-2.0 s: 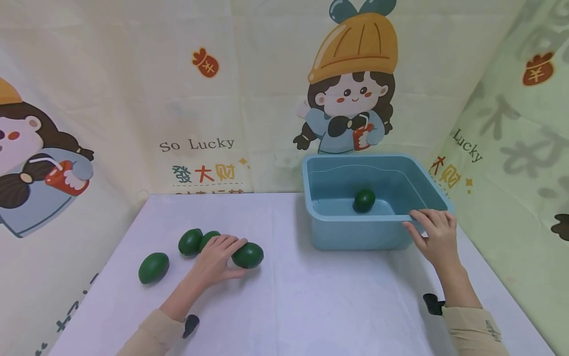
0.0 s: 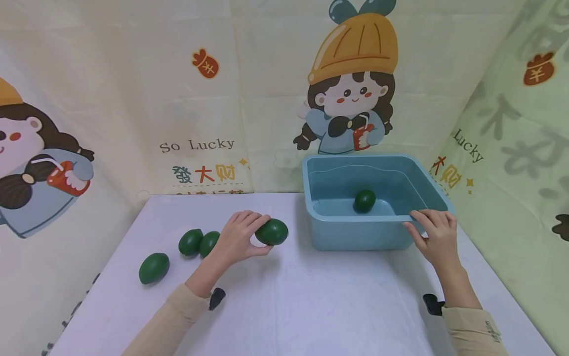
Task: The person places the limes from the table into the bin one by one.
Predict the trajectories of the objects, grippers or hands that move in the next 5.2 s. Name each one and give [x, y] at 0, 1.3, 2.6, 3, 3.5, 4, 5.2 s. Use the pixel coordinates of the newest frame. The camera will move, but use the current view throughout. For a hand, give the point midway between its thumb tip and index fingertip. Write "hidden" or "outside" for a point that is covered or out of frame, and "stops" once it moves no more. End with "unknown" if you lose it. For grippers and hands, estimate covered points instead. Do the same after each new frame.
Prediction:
green lime: [271, 232] [283, 219] [297, 207] [302, 204] [311, 201] [320, 198] [337, 194]
left hand: [269, 234] [281, 222] [296, 208] [301, 206] [310, 202] [320, 200] [339, 195]

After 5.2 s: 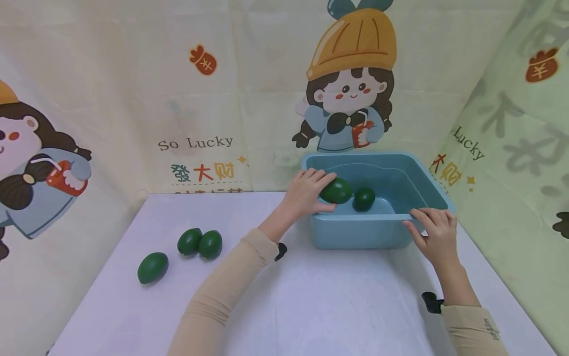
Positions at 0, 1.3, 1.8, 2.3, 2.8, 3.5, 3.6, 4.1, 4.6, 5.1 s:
green lime: [336, 191] [346, 188] [350, 190] [334, 213] hidden hidden hidden hidden hidden hidden
left hand: [338, 192] [349, 188] [353, 191] [352, 189] [349, 189] [342, 186] [340, 185] [332, 185] [324, 191] [308, 197]

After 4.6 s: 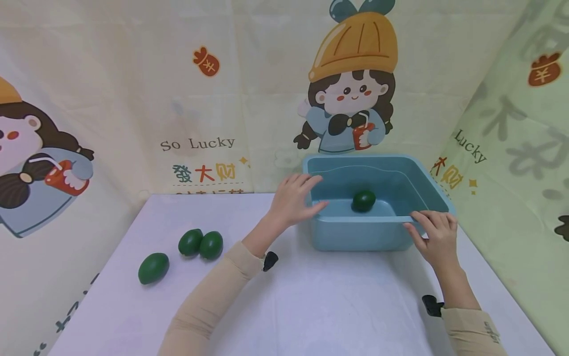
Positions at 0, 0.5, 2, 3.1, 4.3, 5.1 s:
left hand: [325, 192] [309, 197] [249, 223] [218, 235] [179, 254] [147, 261]

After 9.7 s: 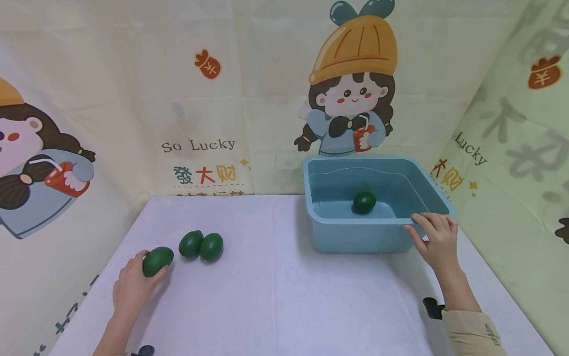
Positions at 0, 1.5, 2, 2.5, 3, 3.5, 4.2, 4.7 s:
green lime: [157, 261] [199, 238] [210, 233] [223, 227] [234, 221] [249, 215] [267, 206] [279, 196]
left hand: [150, 265] [194, 239] [206, 234] [219, 227] [232, 222] [247, 216] [266, 206] [279, 196]

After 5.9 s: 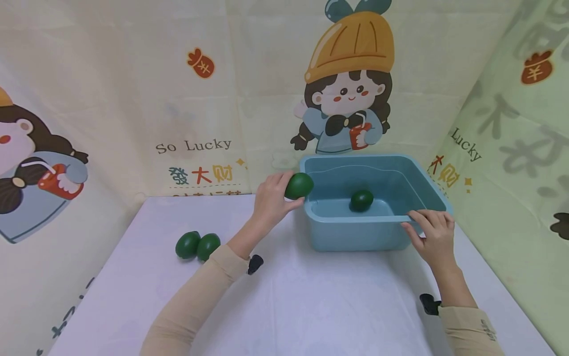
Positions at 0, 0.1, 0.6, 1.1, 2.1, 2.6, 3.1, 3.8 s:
green lime: [299, 186] [302, 185] [310, 176] [317, 177] [332, 183] [344, 199] [347, 198] [356, 211]
left hand: [299, 186] [302, 185] [314, 182] [323, 184] [338, 186] [345, 189] [347, 190] [349, 191]

